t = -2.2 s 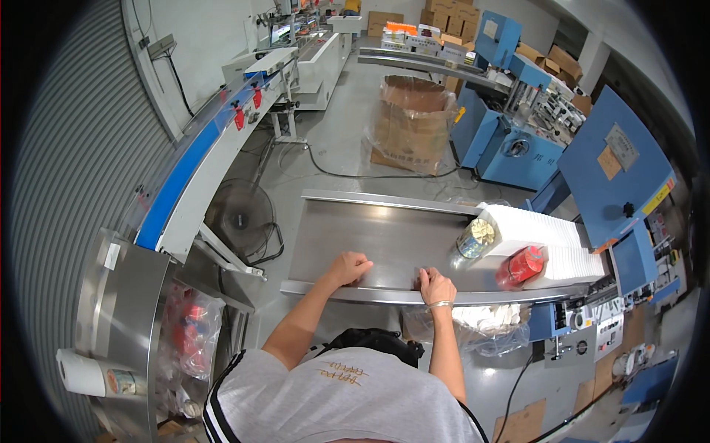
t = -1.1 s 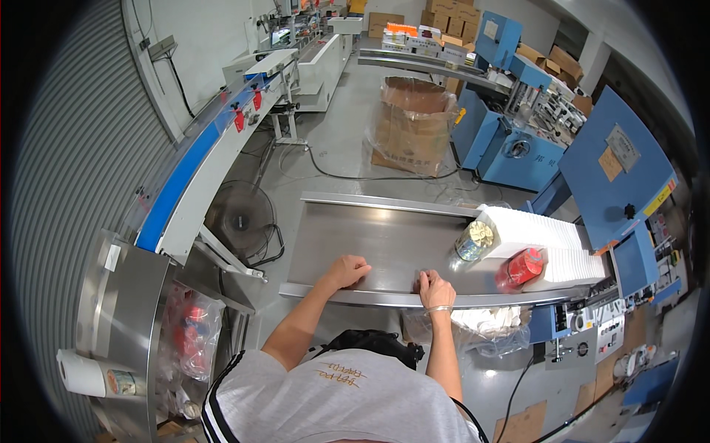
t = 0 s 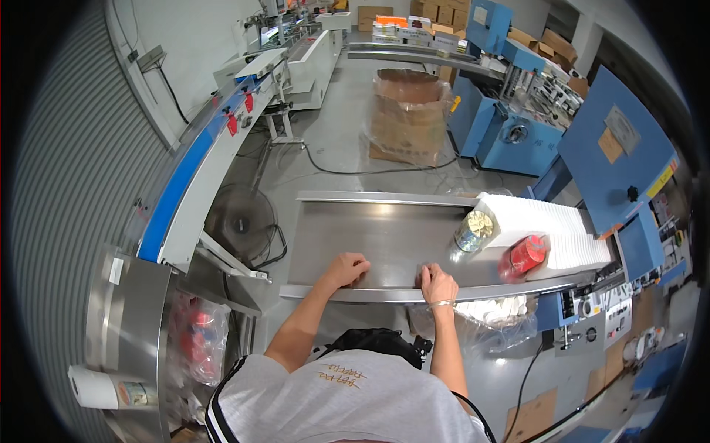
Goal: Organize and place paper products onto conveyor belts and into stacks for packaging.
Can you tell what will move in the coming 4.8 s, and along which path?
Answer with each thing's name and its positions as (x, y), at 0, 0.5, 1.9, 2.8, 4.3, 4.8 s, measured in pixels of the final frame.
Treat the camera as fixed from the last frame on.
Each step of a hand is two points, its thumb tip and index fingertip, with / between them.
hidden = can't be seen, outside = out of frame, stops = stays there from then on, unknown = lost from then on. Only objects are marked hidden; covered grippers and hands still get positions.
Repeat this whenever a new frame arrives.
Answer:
left hand: (368, 265)/(366, 270) (366, 262)/(363, 267) (367, 268)/(362, 269) (365, 270)/(358, 271) (359, 267)/(354, 272) (357, 264)/(351, 270)

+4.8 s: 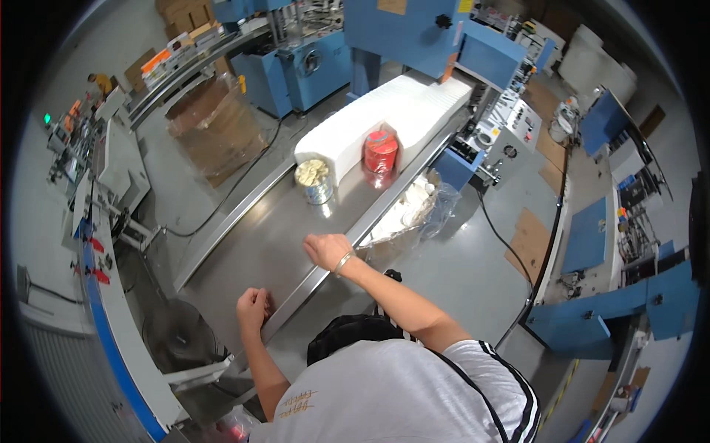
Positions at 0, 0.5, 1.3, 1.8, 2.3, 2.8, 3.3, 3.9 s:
tin can with pale gold top: (315, 181) (315, 181) (315, 181) (315, 181) (315, 181) (315, 181) (308, 187) (318, 218)
left hand: (262, 291)/(264, 300) (259, 289)/(262, 299) (257, 291)/(260, 300) (310, 256)/(308, 259) (386, 165)/(376, 143) (392, 171)/(378, 152) (307, 177)/(293, 171) (293, 164)/(302, 179)
right hand: (306, 246)/(310, 245) (305, 248)/(308, 246) (306, 255)/(306, 250) (347, 207)/(342, 201) (393, 158)/(385, 145) (396, 161)/(385, 149) (404, 166)/(397, 154) (413, 135)/(408, 129)

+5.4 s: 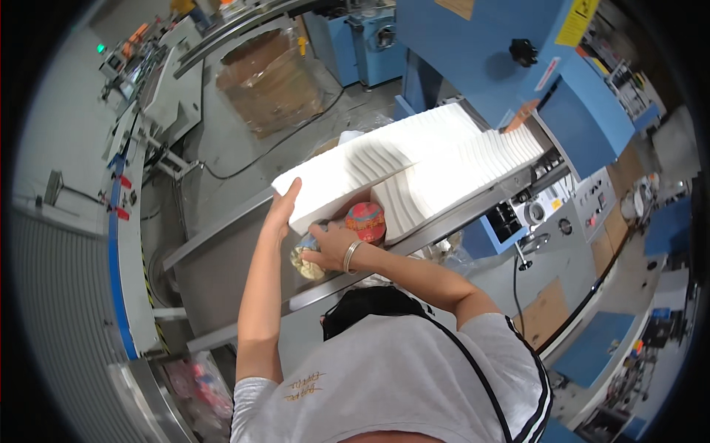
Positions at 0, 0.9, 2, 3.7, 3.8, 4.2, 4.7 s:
tin can with pale gold top: (309, 257) (322, 263) (322, 263) (326, 254) (325, 253) (309, 266) (414, 133)
long stack of white napkins: (372, 163) (371, 169) (367, 168) (262, 233) (262, 233) (268, 231) (255, 240)
right hand: (304, 257)/(316, 235) (448, 112)/(451, 112) (442, 117)/(449, 120) (306, 217)/(328, 205) (304, 228)/(326, 213) (303, 275)/(301, 253) (400, 133)/(415, 106)

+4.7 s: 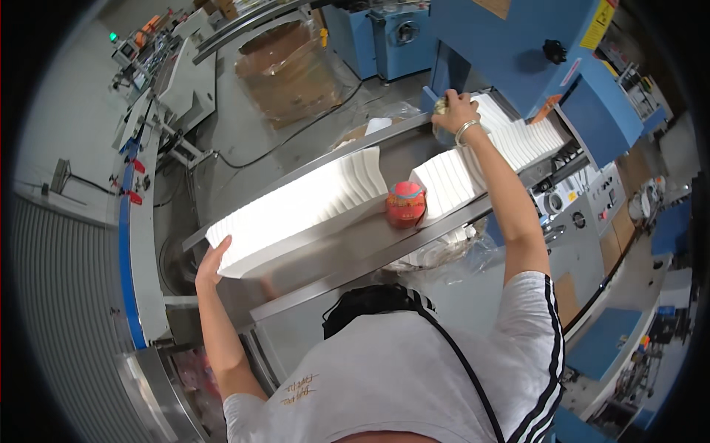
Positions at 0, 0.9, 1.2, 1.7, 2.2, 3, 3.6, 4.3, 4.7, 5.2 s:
long stack of white napkins: (285, 222) (254, 244) (255, 253) (297, 239) (304, 237) (299, 236) (258, 258) (259, 260) (249, 266) (143, 360)
right hand: (433, 119)/(446, 95) (305, 205)/(328, 176) (317, 205)/(335, 187) (378, 160)/(397, 143) (437, 132)/(460, 125) (398, 151)/(424, 153) (335, 209)/(360, 206) (323, 240)/(332, 219) (316, 235)/(323, 215) (163, 293)/(164, 272)

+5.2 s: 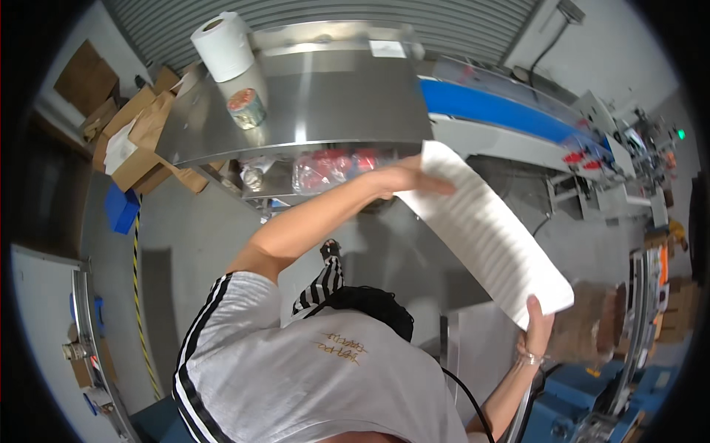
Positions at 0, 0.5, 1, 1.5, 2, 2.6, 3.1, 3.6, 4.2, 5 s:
long stack of white napkins: (488, 233) (335, 102) (339, 94) (353, 94) (356, 90) (357, 87) (348, 88) (345, 92) (338, 93) (330, 92)
white napkin bundle: hidden hidden hidden hidden hidden (434, 92) (495, 94) stops
white napkin bundle: hidden hidden hidden hidden hidden hidden (447, 52) (463, 98) (575, 94) (575, 94)
white napkin bundle: hidden hidden hidden hidden hidden hidden hidden hidden (446, 74) (551, 89)
left hand: (449, 193)/(446, 176) (296, 93)/(286, 100) (367, 151)/(366, 145) (399, 128)/(395, 128) (416, 110)/(415, 94) (420, 108)/(410, 93) (407, 110)/(411, 97) (400, 108)/(399, 94) (392, 108)/(390, 91) (385, 109)/(383, 94)
right hand: (530, 296)/(540, 282) (400, 106)/(403, 104) (426, 99)/(424, 102) (427, 108)/(415, 99) (425, 105)/(418, 94) (432, 105)/(430, 100) (448, 101)/(447, 86) (465, 98)/(472, 103) (433, 92)/(434, 99) (444, 95)/(450, 99)

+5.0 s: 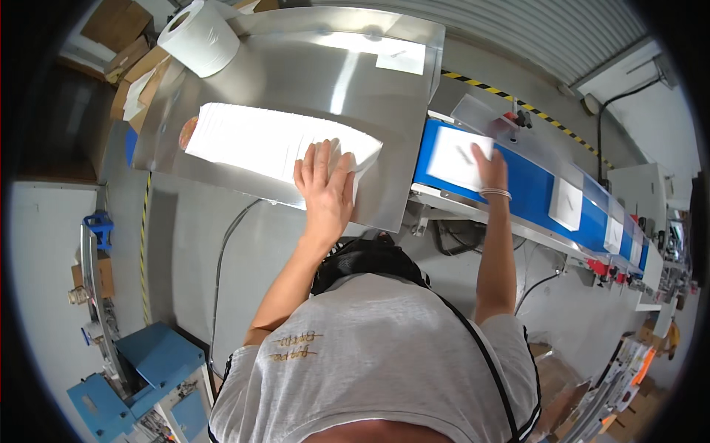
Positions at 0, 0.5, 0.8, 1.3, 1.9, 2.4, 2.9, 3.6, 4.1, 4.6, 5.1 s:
long stack of white napkins: (280, 144) (276, 143) (275, 143) (270, 140) (265, 138) (263, 139) (258, 139) (257, 134) (251, 134) stops
white napkin bundle: (458, 157) (550, 195) (550, 195) (550, 195) (550, 195) (550, 195) hidden hidden hidden hidden hidden
white napkin bundle: hidden (390, 162) (470, 160) (584, 207) (584, 207) (584, 207) (584, 207) (584, 207) hidden hidden hidden
white napkin bundle: hidden hidden hidden (366, 157) (621, 235) (621, 235) (621, 235) (621, 235) (621, 235) hidden hidden
white napkin bundle: hidden hidden hidden hidden (337, 149) (470, 160) (605, 225) stops
white napkin bundle: hidden hidden hidden hidden hidden hidden (339, 145) (531, 176) stops
white napkin bundle: hidden hidden hidden hidden hidden hidden hidden (340, 154) (491, 169) stops
white napkin bundle: hidden hidden hidden hidden hidden hidden hidden hidden (309, 138) (406, 148) (509, 173)
left hand: (348, 176)/(349, 156) (347, 174)/(347, 154) (339, 172)/(342, 155) (337, 170)/(337, 150) (334, 171)/(341, 155) (321, 167)/(324, 150) (318, 167)/(315, 144) (318, 166)/(311, 141) (304, 162)/(309, 148) (294, 158)/(293, 139) (301, 164)/(305, 148)
right hand: (465, 147)/(474, 151) (390, 161)/(394, 146) (481, 154)/(493, 156) (388, 155)/(388, 136) (378, 165)/(377, 137) (488, 152)/(505, 153) (383, 149)/(388, 136) (353, 157)/(357, 141) (431, 150)/(448, 127) (424, 141)/(435, 144) (339, 162)/(335, 134)

